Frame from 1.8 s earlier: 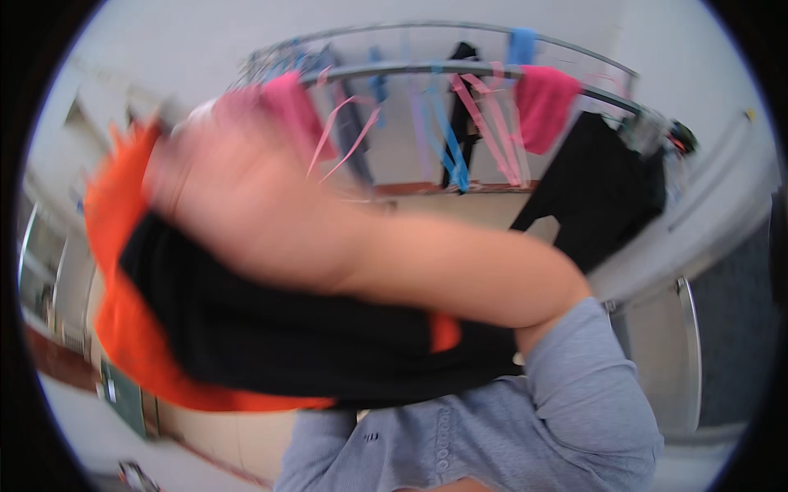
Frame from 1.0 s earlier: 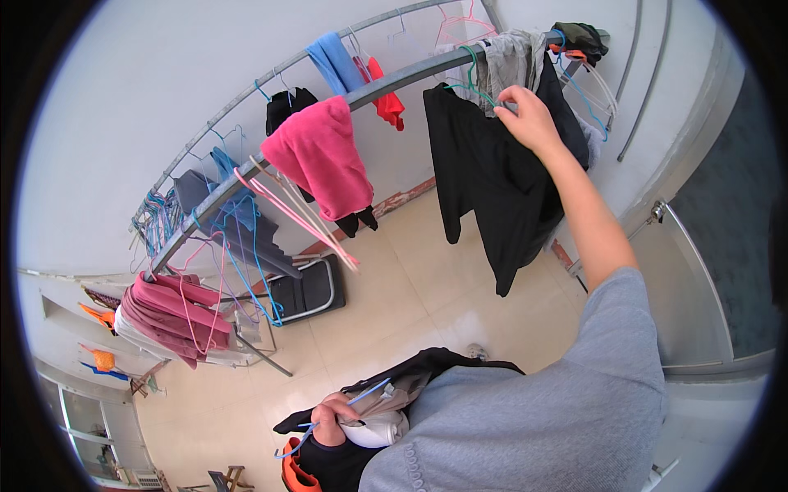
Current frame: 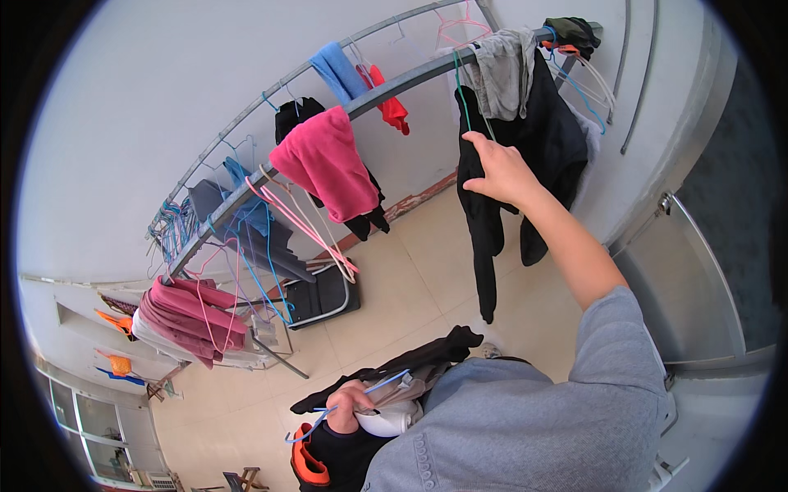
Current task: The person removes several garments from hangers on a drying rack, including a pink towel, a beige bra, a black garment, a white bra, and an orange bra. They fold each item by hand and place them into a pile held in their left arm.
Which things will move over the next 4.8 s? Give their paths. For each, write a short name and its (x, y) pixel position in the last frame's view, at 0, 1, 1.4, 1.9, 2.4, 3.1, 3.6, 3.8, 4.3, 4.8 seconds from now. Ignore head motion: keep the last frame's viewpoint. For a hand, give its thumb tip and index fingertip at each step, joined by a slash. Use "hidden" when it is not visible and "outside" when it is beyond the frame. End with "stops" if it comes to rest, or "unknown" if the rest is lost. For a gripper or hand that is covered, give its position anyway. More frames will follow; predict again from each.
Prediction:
black and orange garment: (325, 458) (315, 455) (315, 470) (317, 448) hidden hidden hidden hidden hidden hidden
bundle of bras and dark clothes with a blue hanger: (392, 396) (383, 395) (362, 403) (345, 408) (329, 412) (331, 386) (319, 363) (319, 354) (303, 394) (291, 395)
black long-sleeved top: (483, 209) (490, 250) (484, 284) (193, 401) outside (283, 417) (258, 396) (252, 394) (251, 444) (238, 419)
green hanger: (465, 101) (457, 136) stops
pink towel: (326, 160) (326, 160) (326, 160) (326, 160) (326, 160) (336, 167) (399, 121) stops
bunch of pink, blue and beige hangers: (265, 256) (265, 256) (265, 256) (265, 256) (265, 256) (265, 256) (265, 256) (284, 244) (230, 307) (220, 307)
left hand: (338, 398)/(369, 408) (326, 394)/(352, 406) (306, 398)/(339, 408) (293, 378)/(316, 385) (279, 413)/(310, 419) (281, 399)/(307, 409) (285, 372)/(311, 381) (290, 364)/(318, 373) (281, 406)/(307, 411) (268, 406)/(291, 413)
right hand: (467, 186)/(468, 139) (523, 224)/(513, 213) (545, 223)/(530, 205) unknown

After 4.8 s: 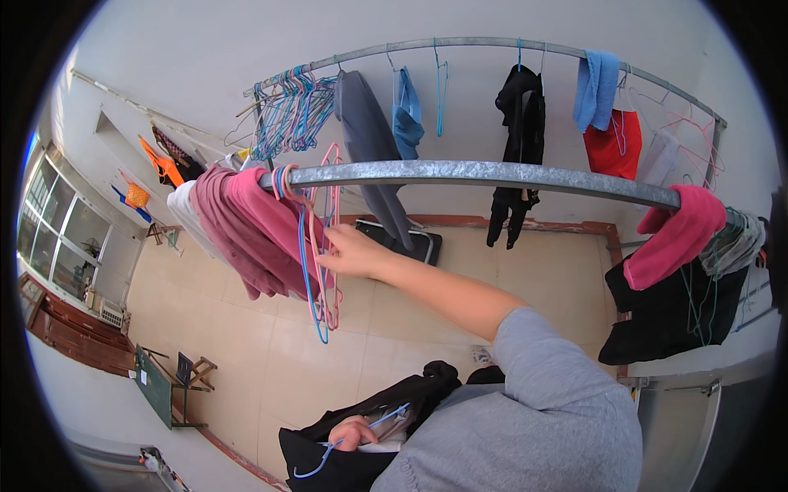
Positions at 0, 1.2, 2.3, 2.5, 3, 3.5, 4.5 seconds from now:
bundle of bras and dark clothes with a blue hanger: (389, 426) (413, 364) (446, 358) (446, 361) (429, 373) (428, 370) (404, 424)
black long-sleeved top: (332, 465) (363, 410) (363, 413) (362, 410) (371, 420) (381, 409) (365, 438)
black garment on a blue hanger: (515, 141) (514, 136) (463, 293) (411, 321) (439, 330) (430, 332) (438, 371)
black patterned garment on a pale hanger: (533, 148) (533, 148) (533, 148) (533, 148) (533, 148) (532, 147) (462, 315)
left hand: (354, 431)/(373, 441) (373, 371)/(388, 386) (410, 340)/(435, 326) (417, 335)/(432, 318) (392, 372)/(406, 360) (393, 369)/(396, 366) (371, 404)/(373, 374)
right hand: (325, 253)/(328, 232) (515, 70)/(521, 72) (474, 288)/(468, 277) (441, 331)/(430, 317) (540, 123)/(553, 109) (543, 91)/(545, 97) (501, 326)/(492, 316)

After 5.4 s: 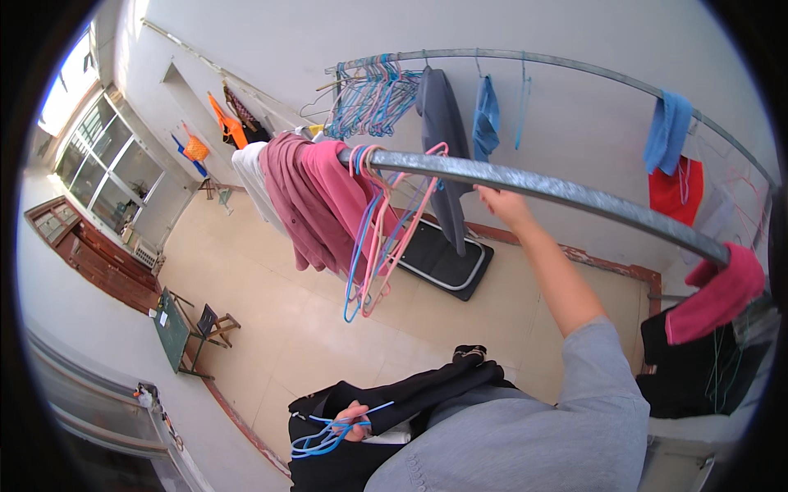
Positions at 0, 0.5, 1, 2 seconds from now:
bundle of bras and dark clothes with a blue hanger: (392, 434) (373, 420) (374, 406) (383, 429)
black long-sleeved top: (330, 465) (344, 452) (343, 446) (340, 435)
black garment on a blue hanger: (406, 396) (381, 371) (381, 367) (408, 386)
black patterned garment on a pale hanger: (428, 379) (388, 357) (392, 351) (446, 368)
gray garment on a green hanger: (445, 141) (442, 140) (437, 144) (502, 296)
left hand: (361, 427)/(360, 407) (340, 419)/(339, 403) (341, 409)/(341, 394) (359, 409)/(367, 394)
right hand: (480, 187)/(477, 189) (421, 97)/(440, 93) (434, 83)/(435, 84) (519, 303)/(522, 301)

